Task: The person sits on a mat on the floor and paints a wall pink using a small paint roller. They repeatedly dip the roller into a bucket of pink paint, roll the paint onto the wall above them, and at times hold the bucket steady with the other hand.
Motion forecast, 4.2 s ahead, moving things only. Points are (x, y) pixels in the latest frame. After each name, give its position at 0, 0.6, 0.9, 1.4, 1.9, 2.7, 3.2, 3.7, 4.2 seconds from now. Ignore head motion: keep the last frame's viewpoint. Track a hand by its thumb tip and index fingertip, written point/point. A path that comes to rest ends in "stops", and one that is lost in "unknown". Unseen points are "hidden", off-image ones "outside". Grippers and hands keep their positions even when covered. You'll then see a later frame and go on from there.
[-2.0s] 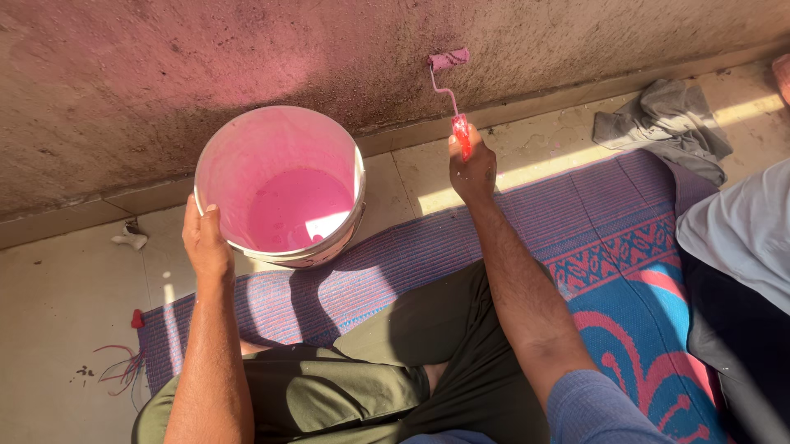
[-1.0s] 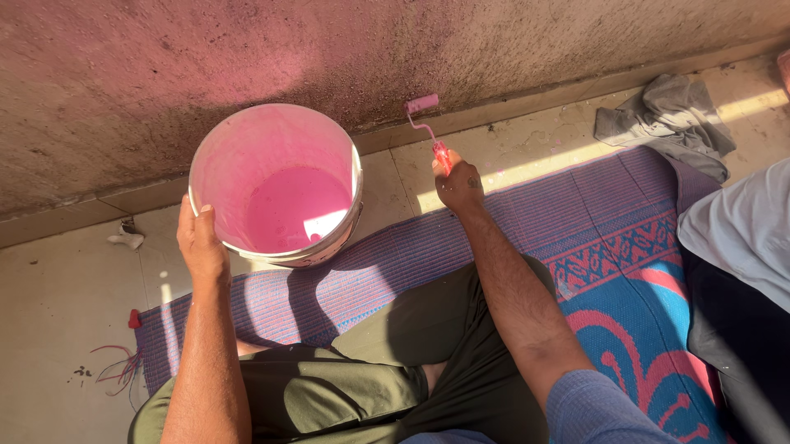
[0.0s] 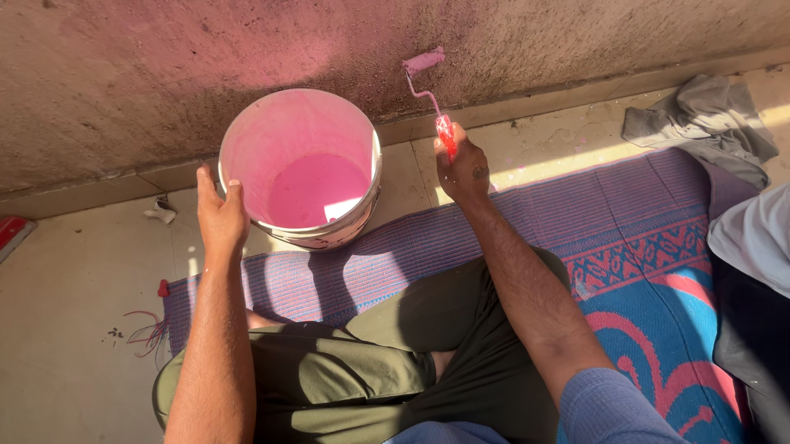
small paint roller with red handle: (441, 116) (452, 129) (459, 143) (448, 148) (458, 111) outside (477, 101) (447, 60) (357, 20)
left hand: (233, 179)/(202, 164) (270, 159)/(226, 143) (265, 168)/(224, 143) (267, 181)/(239, 162) (276, 177)/(251, 157) (261, 183)/(221, 168) (260, 185)/(224, 165) (264, 185)/(236, 162) (267, 186)/(235, 162)
right hand: (439, 144)/(446, 134) (446, 156)/(455, 144) (456, 172)/(464, 148) (446, 169)/(453, 164) (457, 135)/(464, 120) outside (472, 127)/(483, 113) (450, 84)/(466, 57) (373, 48)/(385, 17)

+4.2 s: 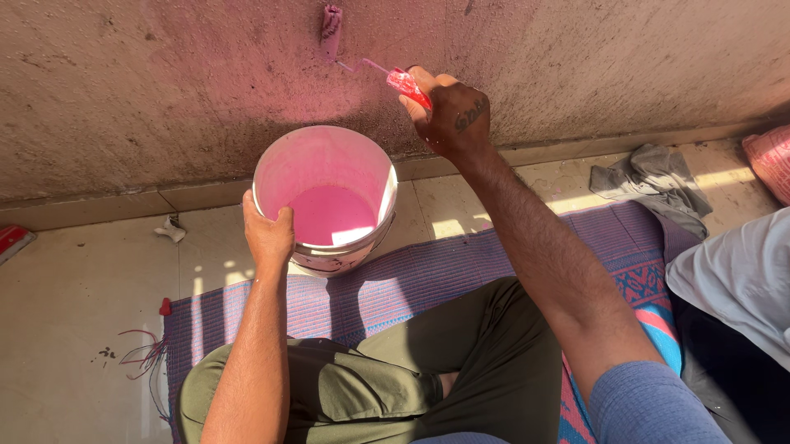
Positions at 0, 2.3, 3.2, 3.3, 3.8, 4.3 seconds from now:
small paint roller with red handle: (391, 75) outside (484, 139) (489, 145) (445, 134) (331, 126)
right hand: (402, 97)/(414, 75) outside (483, 160)/(488, 150) (489, 166)/(496, 156) (460, 152)/(468, 148) (358, 138)/(364, 135)

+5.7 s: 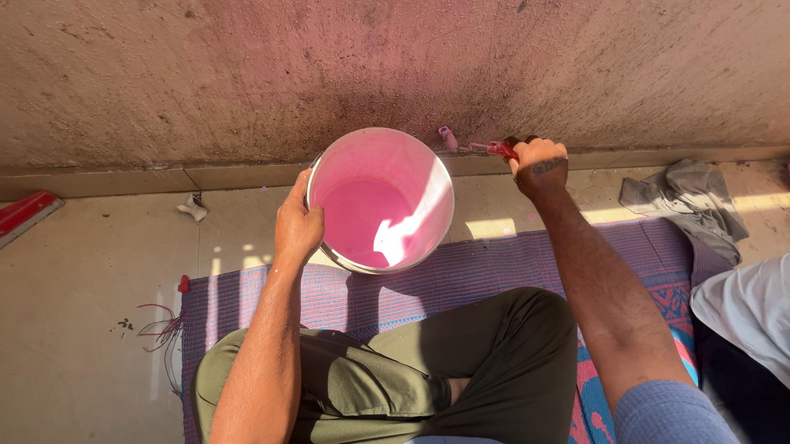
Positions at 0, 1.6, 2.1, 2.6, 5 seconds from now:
small paint roller with red handle: (490, 148) hidden hidden hidden outside
white bucket of pink paint: (380, 201) (357, 195) stops
left hand: (315, 209)/(311, 167) (298, 198)/(299, 170) stops

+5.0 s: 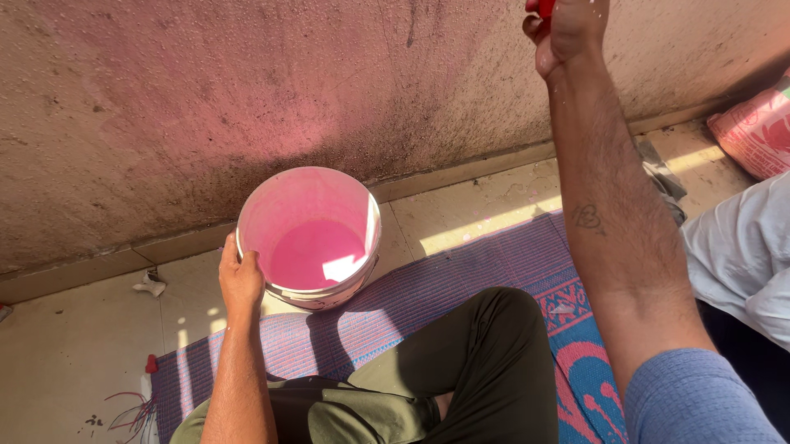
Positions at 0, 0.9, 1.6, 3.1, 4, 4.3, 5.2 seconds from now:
small paint roller with red handle: (544, 7) (442, 187) (437, 199) (404, 156) (394, 254) (380, 243) (354, 288)
white bucket of pink paint: (309, 237) (299, 240) (297, 239) (316, 233) (379, 258) stops
left hand: (252, 253)/(245, 225) (241, 258)/(238, 231) (240, 255)/(240, 232) (260, 251)/(259, 231) (320, 267)/(319, 218) stops
right hand: outside (447, 200)/(440, 201) (440, 208)/(436, 223) (405, 178)/(405, 187) (412, 271)/(412, 250) (392, 254)/(394, 240) (365, 296)/(362, 285)

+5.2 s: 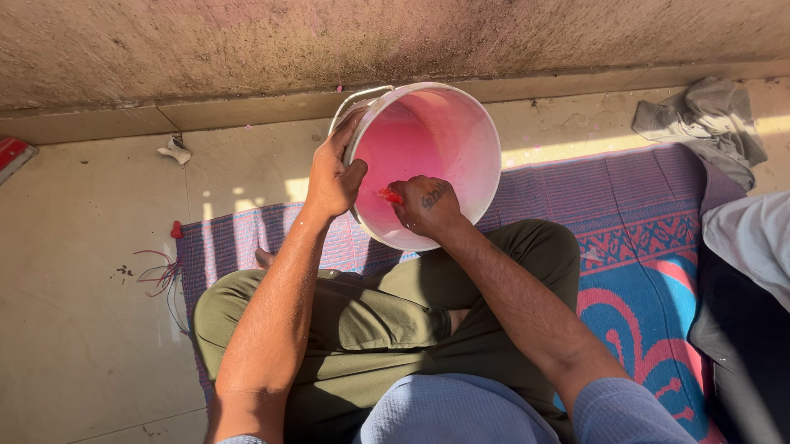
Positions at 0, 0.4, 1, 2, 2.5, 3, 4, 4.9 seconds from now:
small paint roller with red handle: (385, 194) (427, 172) (423, 152) (399, 196) (417, 162) (420, 160) (392, 177) (423, 172)
right hand: (396, 204)/(394, 192) (439, 175)/(438, 171) (445, 164)/(443, 150) (405, 197)/(420, 208) (434, 171)/(430, 164) (428, 181)/(424, 157) (407, 177)/(412, 173) (421, 170)/(438, 172)

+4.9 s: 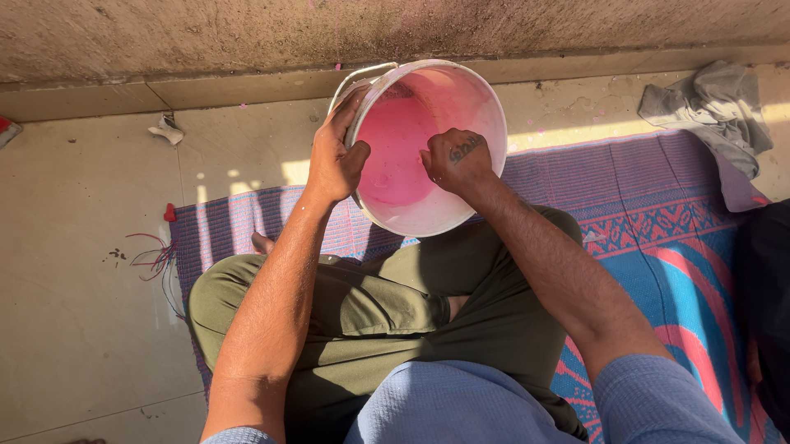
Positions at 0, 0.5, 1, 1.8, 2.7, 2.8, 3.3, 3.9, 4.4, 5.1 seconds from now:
small paint roller with red handle: (423, 155) (387, 163) (412, 137) (400, 136) (413, 173) (409, 170) (382, 127) (409, 164) (437, 151) (408, 183)
white bucket of pink paint: (425, 148) (420, 144) (416, 138) (415, 139) (416, 139) (418, 141) (414, 137) (413, 135) (417, 137) (420, 140)
left hand: (359, 148)/(363, 87) (354, 147)/(358, 86) stops
right hand: (422, 154)/(439, 156) (391, 160)/(400, 163) (422, 153)/(429, 134) (402, 145)/(406, 137) (413, 175)/(416, 171) (408, 174)/(411, 172) (385, 135)/(387, 124) (411, 171)/(414, 164) (438, 158)/(442, 153) (416, 185)/(420, 180)

